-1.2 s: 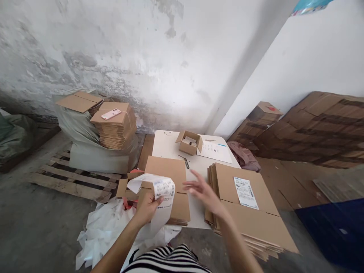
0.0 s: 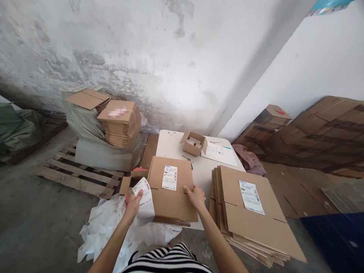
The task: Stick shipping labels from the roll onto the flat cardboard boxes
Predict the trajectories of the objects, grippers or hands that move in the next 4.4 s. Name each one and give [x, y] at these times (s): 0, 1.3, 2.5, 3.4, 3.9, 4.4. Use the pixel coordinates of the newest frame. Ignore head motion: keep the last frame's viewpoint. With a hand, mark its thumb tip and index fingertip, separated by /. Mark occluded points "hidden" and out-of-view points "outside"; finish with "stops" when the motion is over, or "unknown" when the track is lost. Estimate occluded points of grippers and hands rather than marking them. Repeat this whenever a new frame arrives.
strip of shipping labels: [144, 198] [152, 204] [145, 197] [160, 190] [150, 199] [142, 196]
flat cardboard box: [172, 189] [256, 210] [256, 210] hidden hidden hidden
left hand: [143, 190]/[143, 188] [148, 191]/[154, 188] [144, 191]/[144, 193] [161, 197]/[166, 196] [146, 190]/[149, 188] [144, 195]/[143, 192]
right hand: [183, 183]/[189, 185] [159, 198]/[158, 195] [171, 180]/[182, 170] [168, 190]/[168, 186] [159, 197]/[161, 199] [166, 185]/[173, 171]

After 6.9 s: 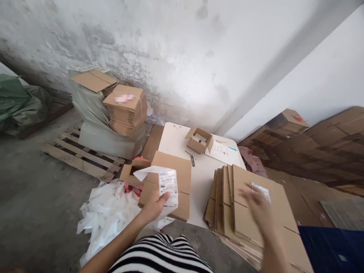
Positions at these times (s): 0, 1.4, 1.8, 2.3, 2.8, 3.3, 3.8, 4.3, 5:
strip of shipping labels: [165, 186] [147, 193] [157, 183] [151, 189] [143, 187] [142, 185] [145, 188] [156, 184] [143, 192]
flat cardboard box: [173, 182] [177, 186] [262, 208] [262, 208] [262, 208] [262, 208] [262, 208] hidden hidden
flat cardboard box: hidden hidden [169, 178] [169, 178] [169, 178] [169, 178] [174, 178] [264, 212] [264, 212]
white shipping label: hidden hidden hidden [153, 188] [172, 171] [171, 168] [172, 167] [260, 197] [260, 197]
left hand: [171, 194]/[173, 186] [148, 184]/[149, 182] [162, 185]/[164, 179] [148, 178]/[157, 180] [131, 181]/[134, 178] [144, 184]/[145, 182] [149, 187]/[149, 184] [161, 189]/[162, 179] [135, 183]/[140, 179]
right hand: [234, 185]/[236, 178] [193, 182]/[195, 181] unknown

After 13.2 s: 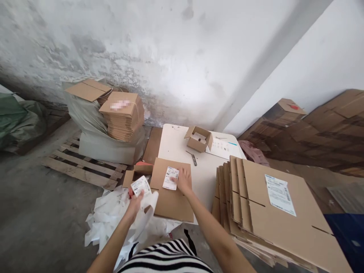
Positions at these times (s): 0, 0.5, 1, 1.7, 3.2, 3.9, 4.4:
strip of shipping labels: [142, 191] [146, 195] [167, 186] [139, 195] [151, 199] [141, 194] [137, 195]
flat cardboard box: [171, 190] [181, 188] [285, 210] [285, 210] hidden hidden hidden
white shipping label: hidden hidden hidden [177, 168] [273, 193] stops
left hand: [143, 190]/[144, 187] [149, 190]/[150, 188] [171, 199]/[176, 195] [131, 190]/[135, 185] [145, 187]/[152, 183] [134, 184]/[139, 179] [138, 191]/[139, 189]
right hand: [179, 166]/[180, 161] [268, 193]/[266, 185] [205, 194]/[209, 172] [179, 163]/[180, 163] [167, 195]/[167, 199] [151, 190]/[150, 193] [167, 182]/[173, 169]

